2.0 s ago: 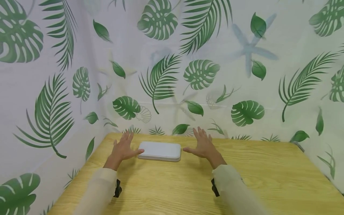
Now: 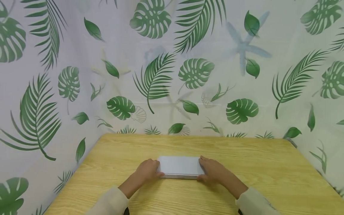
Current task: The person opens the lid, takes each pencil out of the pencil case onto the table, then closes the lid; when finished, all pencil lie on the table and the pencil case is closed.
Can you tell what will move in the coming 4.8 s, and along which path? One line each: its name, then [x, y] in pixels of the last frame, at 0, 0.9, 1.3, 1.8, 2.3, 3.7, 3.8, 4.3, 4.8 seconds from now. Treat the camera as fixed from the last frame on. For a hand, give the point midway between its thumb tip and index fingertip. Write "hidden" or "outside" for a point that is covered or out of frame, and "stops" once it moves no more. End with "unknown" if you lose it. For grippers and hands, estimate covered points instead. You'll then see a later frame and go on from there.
left hand: [167, 167] [171, 164] [172, 164] [172, 165] [170, 159] stops
right hand: [201, 164] [190, 167] [190, 168] [190, 167] [190, 161] [191, 144] [193, 147] [201, 160] [200, 163]

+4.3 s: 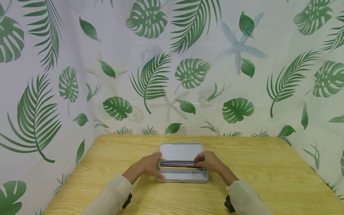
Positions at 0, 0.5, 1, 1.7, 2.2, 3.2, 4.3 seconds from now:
red pencil: [182, 166] [182, 166] [182, 167] [195, 144] [221, 156] [227, 161] [227, 161]
right hand: [198, 159] [198, 162] [198, 162] [206, 151] [226, 157] [227, 155] [196, 164]

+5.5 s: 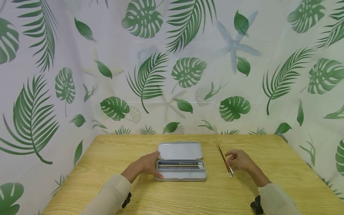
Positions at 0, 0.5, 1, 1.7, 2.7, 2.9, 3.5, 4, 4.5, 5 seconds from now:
dark blue pencil: hidden hidden [180, 164] [180, 164] [179, 166] [180, 156] [211, 148] [230, 155] [231, 159] [229, 160]
right hand: [227, 155] [231, 160] [222, 152] [193, 160] [192, 161] [193, 156] [215, 149] [231, 155] [233, 159] [218, 151]

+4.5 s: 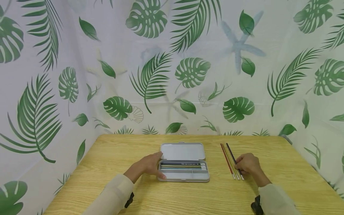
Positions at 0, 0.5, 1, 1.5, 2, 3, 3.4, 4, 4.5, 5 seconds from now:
black pencil: [183, 164] [183, 164] [183, 164] [182, 165] [181, 162] [218, 145] [232, 151] [235, 159] stops
right hand: [236, 161] [222, 152] [200, 157] [198, 159] [198, 159] [223, 149] [235, 154] [239, 161] [227, 153] [201, 157]

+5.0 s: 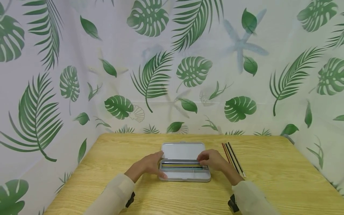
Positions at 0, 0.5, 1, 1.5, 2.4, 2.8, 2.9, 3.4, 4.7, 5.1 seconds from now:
dark green pencil: [183, 167] [183, 167] [183, 166] [183, 166] [214, 144] [232, 150] [235, 152] [241, 160] stops
right hand: [202, 157] [200, 162] [199, 163] [199, 162] [220, 148] [236, 152] [238, 153] [242, 161] [199, 160] [198, 163]

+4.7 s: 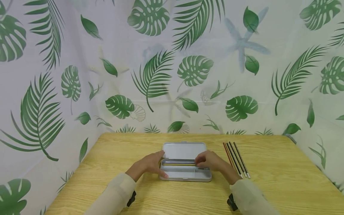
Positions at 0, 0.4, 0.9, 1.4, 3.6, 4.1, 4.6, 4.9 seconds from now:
teal pencil: [184, 168] [184, 168] [184, 167] [185, 155] [246, 161] stops

